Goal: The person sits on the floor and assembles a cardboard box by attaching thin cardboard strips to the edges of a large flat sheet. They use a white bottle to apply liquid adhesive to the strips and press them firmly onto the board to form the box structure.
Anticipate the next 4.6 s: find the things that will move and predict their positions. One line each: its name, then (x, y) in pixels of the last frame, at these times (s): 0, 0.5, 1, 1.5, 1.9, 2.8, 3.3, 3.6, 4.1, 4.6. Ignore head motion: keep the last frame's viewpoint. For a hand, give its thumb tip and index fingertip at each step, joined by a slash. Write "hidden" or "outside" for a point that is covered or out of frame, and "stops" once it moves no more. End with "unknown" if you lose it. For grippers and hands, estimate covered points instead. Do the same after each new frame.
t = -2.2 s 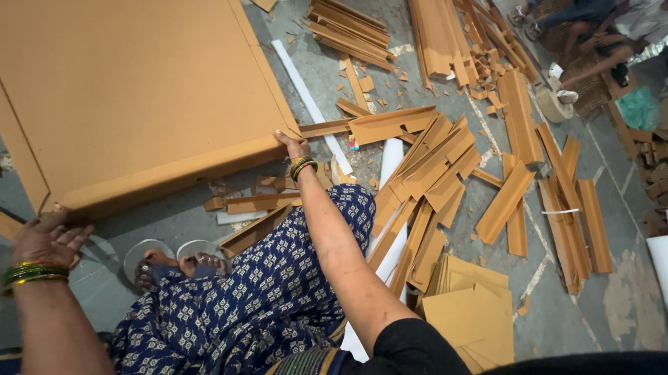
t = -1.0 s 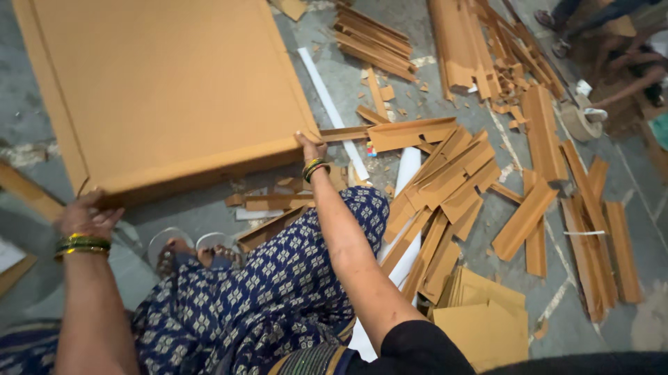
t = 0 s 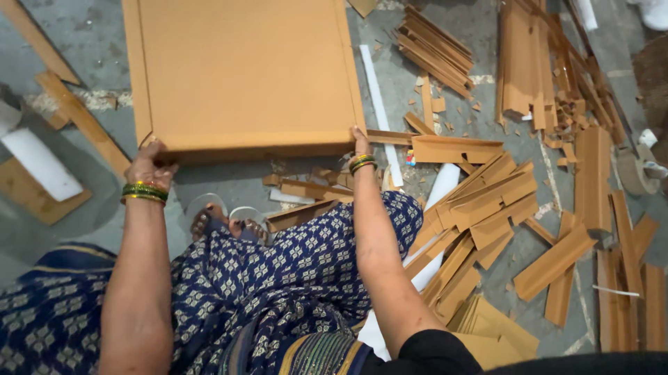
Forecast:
notched L-shaped cardboard strip: (253, 144) (256, 140) (247, 143) (240, 145) (240, 139) (242, 139) (244, 135) stops
left hand: (154, 139)/(156, 141) (146, 143)/(154, 140) (141, 145)/(134, 156) (253, 143)/(260, 119) (253, 141)/(259, 122) (253, 136)/(261, 116) (246, 138)/(261, 116) stops
right hand: (352, 120)/(351, 124) (354, 118)/(352, 122) (344, 120)/(365, 139) (343, 122)/(359, 142) (339, 123)/(359, 144) (288, 123)/(307, 139) (294, 123)/(311, 138) (293, 125)/(300, 133) (293, 125)/(298, 129) (292, 124)/(294, 128)

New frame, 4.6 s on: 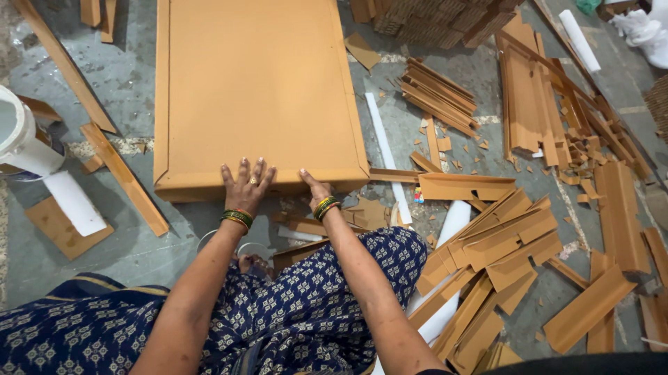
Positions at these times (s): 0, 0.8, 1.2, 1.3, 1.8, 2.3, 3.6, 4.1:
left hand: (258, 185)/(272, 166) (260, 184)/(273, 166) (258, 185)/(272, 165) (258, 185)/(272, 165) (259, 184)/(272, 165) (259, 185)/(271, 165) (160, 171)/(149, 179) (135, 168)/(158, 182)
right hand: (301, 171)/(304, 174) (303, 171)/(308, 173) (302, 170)/(309, 173) (302, 170)/(309, 173) (302, 170)/(308, 172) (303, 170)/(307, 173) (355, 159)/(358, 168) (367, 170)/(366, 172)

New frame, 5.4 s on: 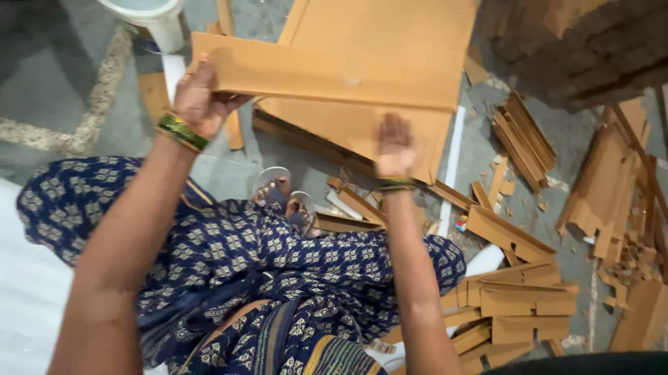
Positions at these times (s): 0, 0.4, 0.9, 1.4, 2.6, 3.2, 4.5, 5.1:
notched L-shaped cardboard strip: (326, 78) (292, 60) (276, 47) (267, 50) (285, 69) (280, 68) (280, 69) (292, 75)
white foam glue applicator: (174, 75) (174, 75) (177, 80) (256, 119) outside outside outside outside
left hand: (209, 58)/(229, 56) (198, 49)/(216, 49) (193, 43)/(204, 40) (166, 44)/(183, 41) (174, 69)/(191, 69) (168, 68)/(191, 68) (171, 67)/(191, 66) (169, 67)/(195, 65)
right hand: (411, 133)/(399, 123) (215, 127)/(218, 131) (191, 118)/(205, 104) (286, 133)/(252, 128) outside outside outside outside

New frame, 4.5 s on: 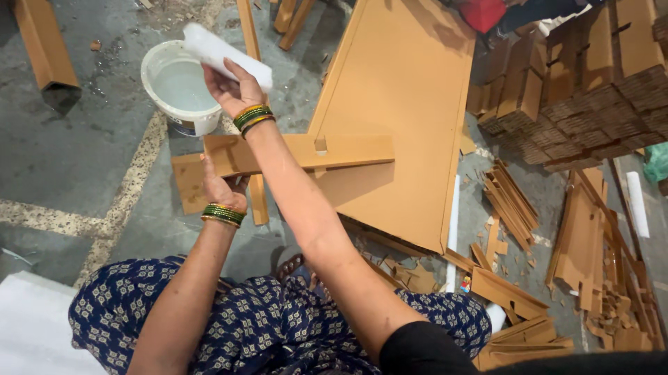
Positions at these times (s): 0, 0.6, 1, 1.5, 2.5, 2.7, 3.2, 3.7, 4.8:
notched L-shaped cardboard strip: (301, 153) (313, 159) (330, 180) (344, 195) (346, 195) (343, 196) (341, 194) (341, 189) (333, 187)
white foam glue applicator: (228, 57) (327, 73) (418, 174) (382, 197) (328, 183) (351, 199) (387, 226) (311, 211) (372, 201)
left hand: (203, 155)/(218, 152) (204, 157)/(224, 152) (240, 166)/(257, 161) (255, 166)/(276, 155) (250, 168)/(283, 154) (249, 170)/(281, 156) (247, 171)/(274, 157) (243, 171)/(270, 157) (242, 174)/(267, 167)
right hand: (226, 62)/(221, 59) (325, 90)/(294, 56) (429, 185)/(397, 155) (375, 207)/(377, 192) (317, 197)/(322, 185) (339, 206)/(347, 193) (370, 218)/(386, 215) (309, 201)/(324, 192) (364, 188)/(379, 189)

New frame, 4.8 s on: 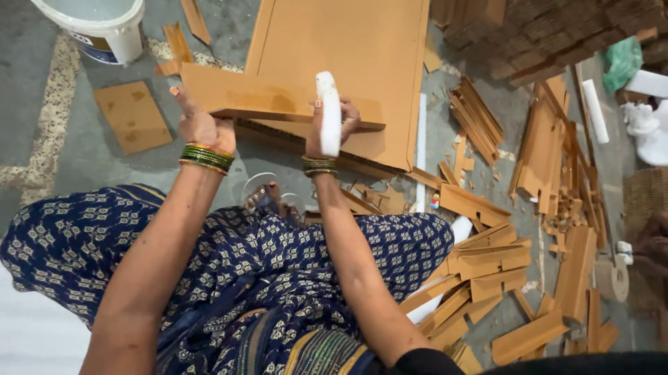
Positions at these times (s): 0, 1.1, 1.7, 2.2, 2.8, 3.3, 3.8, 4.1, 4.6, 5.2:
notched L-shaped cardboard strip: (284, 101) (278, 96) (283, 97) (280, 103) (281, 97) (285, 100) (284, 103) (284, 105) (292, 91) (317, 106)
white foam glue applicator: (329, 112) (321, 106) outside outside outside outside outside outside outside (320, 113)
left hand: (169, 90)/(202, 82) (174, 70)/(195, 67) (157, 76)/(180, 70) (152, 95)/(178, 85) (152, 96)/(179, 84) (155, 97)/(181, 83) (155, 97)/(183, 80) (150, 97)/(184, 82) (166, 70)/(188, 61) (213, 65)/(230, 59)
right hand: (319, 97)/(335, 98) (304, 99)/(319, 95) outside outside outside outside (128, 4)/outside outside outside (317, 122)/(320, 109)

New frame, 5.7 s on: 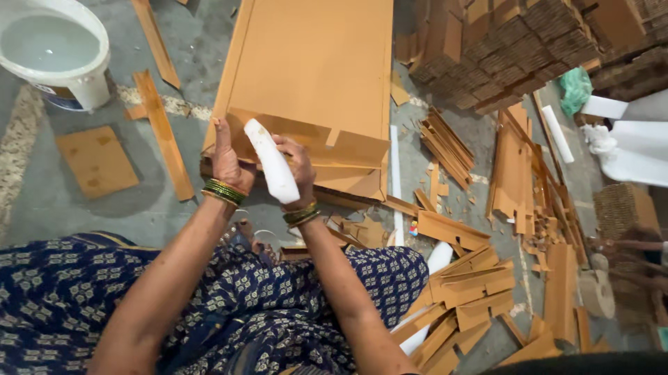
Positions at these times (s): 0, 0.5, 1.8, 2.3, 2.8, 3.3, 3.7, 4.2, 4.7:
white foam glue applicator: (271, 160) (300, 160) (289, 157) (270, 174) (267, 179) (285, 165) (321, 173) (284, 180) (308, 177)
left hand: (219, 122)/(243, 118) (206, 119)/(233, 113) (208, 119)/(234, 112) (183, 124)/(234, 111) (185, 123)/(235, 108) (179, 123)/(232, 107) stops
right hand: (266, 159)/(281, 146) (299, 151)/(309, 148) (282, 152)/(294, 142) (265, 170)/(273, 155) (262, 176)/(272, 163) (281, 160)/(296, 153) (313, 165)/(328, 165) (274, 175)/(286, 169) (302, 168)/(315, 165)

